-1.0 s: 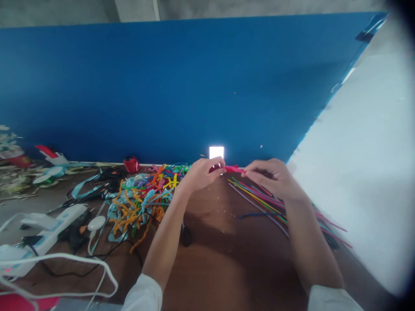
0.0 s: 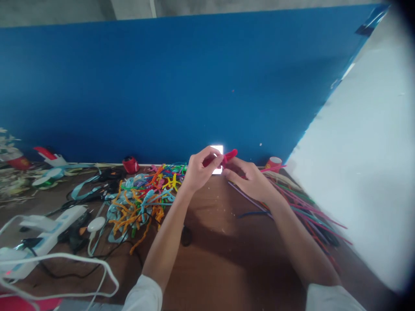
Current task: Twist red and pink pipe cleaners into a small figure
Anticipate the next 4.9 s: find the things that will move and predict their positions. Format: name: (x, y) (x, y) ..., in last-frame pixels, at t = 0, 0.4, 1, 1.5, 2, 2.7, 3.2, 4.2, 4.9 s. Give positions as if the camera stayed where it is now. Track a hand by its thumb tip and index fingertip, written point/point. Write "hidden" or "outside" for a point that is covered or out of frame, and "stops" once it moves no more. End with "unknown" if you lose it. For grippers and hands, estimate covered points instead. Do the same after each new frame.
folded red pipe cleaner: (222, 159) (223, 158) (227, 158) (234, 158) (229, 158) (224, 158) (210, 157) (225, 159) (211, 160)
pink pipe cleaner: (225, 166) (229, 162) (231, 159) (236, 161) (233, 161) (238, 166) (225, 172) (232, 165) (236, 154)
left hand: (223, 157)/(221, 160) (224, 156)/(223, 160) (226, 158)/(228, 160) (225, 164)/(239, 160) (232, 162)/(232, 160) (235, 162)/(228, 160) (215, 156)/(212, 159) (225, 164)/(228, 163) (218, 164)/(217, 159)
right hand: (226, 170)/(221, 169) (230, 166)/(228, 168) (234, 164)/(231, 168) (236, 164)/(232, 167) (235, 165)/(234, 172) (232, 169)/(230, 171) (225, 173)/(221, 180) (229, 166)/(230, 169) (239, 160)/(233, 160)

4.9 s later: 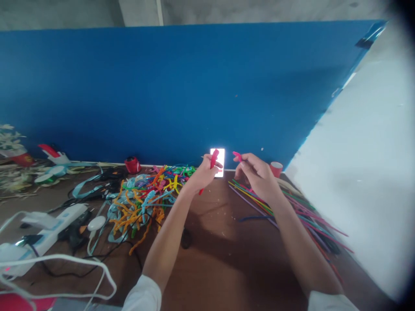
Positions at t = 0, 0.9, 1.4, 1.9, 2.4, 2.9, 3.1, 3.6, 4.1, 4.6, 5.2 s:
folded red pipe cleaner: (213, 162) (222, 161) (224, 161) (224, 161) (221, 162) (212, 158) (213, 158) (194, 151) (201, 154) (213, 161) (216, 160)
pink pipe cleaner: (238, 157) (245, 203) (236, 181) (232, 175) (245, 159) (228, 166) (228, 165) (224, 160) (235, 157) (237, 162) (238, 164)
left hand: (219, 167)/(218, 162) (224, 164)/(224, 169) (234, 164)/(230, 173) (234, 167)/(232, 175) (230, 169)/(223, 175) (221, 159)/(212, 168) (217, 158)/(212, 166) (200, 151)/(198, 159) (210, 154)/(206, 162) (222, 160)/(216, 171) (226, 162)/(226, 167)
right hand: (241, 164)/(235, 163) (240, 170)/(237, 169) (238, 163)/(235, 166) (235, 173)/(234, 173) (231, 175)/(228, 180) (231, 168)/(233, 178) (233, 168)/(233, 176) (243, 165)/(247, 175) (254, 164)/(257, 170) (243, 163)/(238, 156) (234, 166)/(231, 167)

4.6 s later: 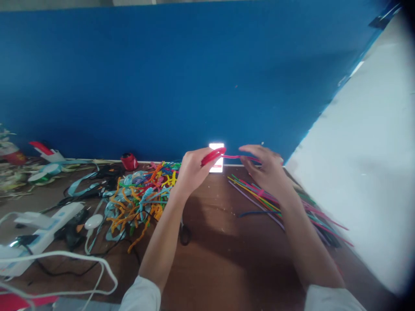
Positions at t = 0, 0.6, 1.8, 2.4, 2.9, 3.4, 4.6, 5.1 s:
folded red pipe cleaner: (211, 157) (214, 156) (203, 151) (208, 152) (207, 152) (208, 143) (232, 165) (234, 160)
pink pipe cleaner: (237, 157) (237, 160) (229, 162) (230, 161) (232, 162) (236, 156) (255, 171) (239, 165)
left hand: (220, 155)/(214, 167) (225, 157)/(225, 163) (220, 153)/(221, 159) (225, 156)/(227, 162) (222, 155)/(221, 167) (213, 148)/(217, 154) (229, 156)/(225, 182) (230, 154)/(224, 157)
right hand: (243, 158)/(238, 151) (233, 162)/(231, 162) (235, 167)/(234, 167) (236, 165)/(235, 168) (235, 166)/(233, 167) (241, 163)/(239, 165) (236, 169)/(233, 172) (234, 168)/(232, 166)

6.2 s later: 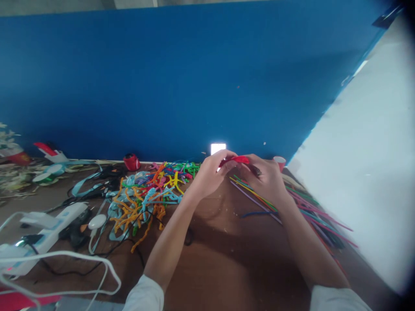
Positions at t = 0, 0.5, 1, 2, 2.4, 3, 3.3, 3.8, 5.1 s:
folded red pipe cleaner: (235, 160) (236, 157) (234, 153) (238, 153) (238, 153) (234, 152) (232, 150) (232, 150) (238, 159)
pink pipe cleaner: (246, 165) (247, 165) (246, 162) (251, 177) (251, 178) (242, 158) (237, 158) (237, 159) (255, 155)
left hand: (239, 162)/(240, 160) (235, 159)/(239, 158) (237, 157)/(238, 154) (239, 156)/(239, 154) (237, 157)/(237, 156) (234, 154)/(231, 157) (232, 154)/(230, 157) (231, 153)/(232, 155) (236, 156)/(231, 169)
right hand: (240, 166)/(237, 167) (238, 165)/(238, 162) (241, 161)/(241, 155) (238, 162)/(236, 156) (241, 160)/(241, 159) (240, 163)/(236, 159) (242, 167)/(233, 158) (240, 168)/(232, 157) (243, 160)/(239, 162)

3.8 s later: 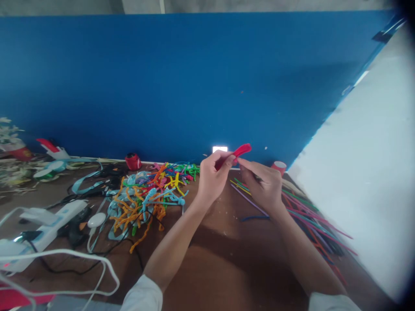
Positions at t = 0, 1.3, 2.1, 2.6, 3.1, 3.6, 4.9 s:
folded red pipe cleaner: (235, 154) (241, 163) (227, 175) (232, 172) (237, 166) (230, 168) (238, 163)
pink pipe cleaner: (240, 162) (258, 159) (274, 158) (289, 164) (288, 168) (288, 169) (252, 170)
left hand: (235, 156)/(236, 158) (240, 160)/(234, 172) (235, 182)/(230, 182) (241, 175)/(240, 174) (241, 169)/(239, 171) (240, 166)/(240, 172) (237, 162)/(233, 170)
right hand: (243, 171)/(235, 160) (246, 164)/(242, 166) (234, 175)/(234, 177) (246, 166)/(244, 167) (247, 163)/(247, 167) (245, 164)/(245, 169) (239, 168)/(237, 170)

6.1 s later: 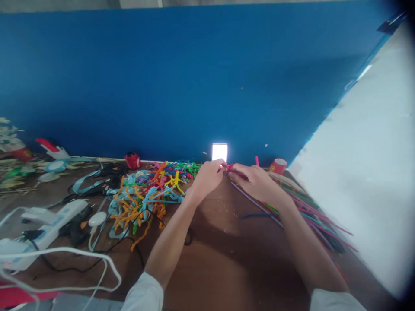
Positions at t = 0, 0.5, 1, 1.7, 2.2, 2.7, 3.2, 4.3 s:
folded red pipe cleaner: (226, 168) (233, 160) (234, 169) (229, 171) (225, 160) (235, 168) (226, 174) (238, 176)
pink pipe cleaner: (241, 174) (240, 170) (242, 167) (243, 169) (232, 170) (240, 166) (235, 170) (239, 167)
left hand: (222, 168)/(229, 171) (232, 160)/(231, 167) (236, 171)/(235, 170) (225, 172)/(227, 180) (221, 159)/(223, 167) (235, 166)/(229, 174) (225, 174)/(221, 179) (239, 175)/(233, 181)

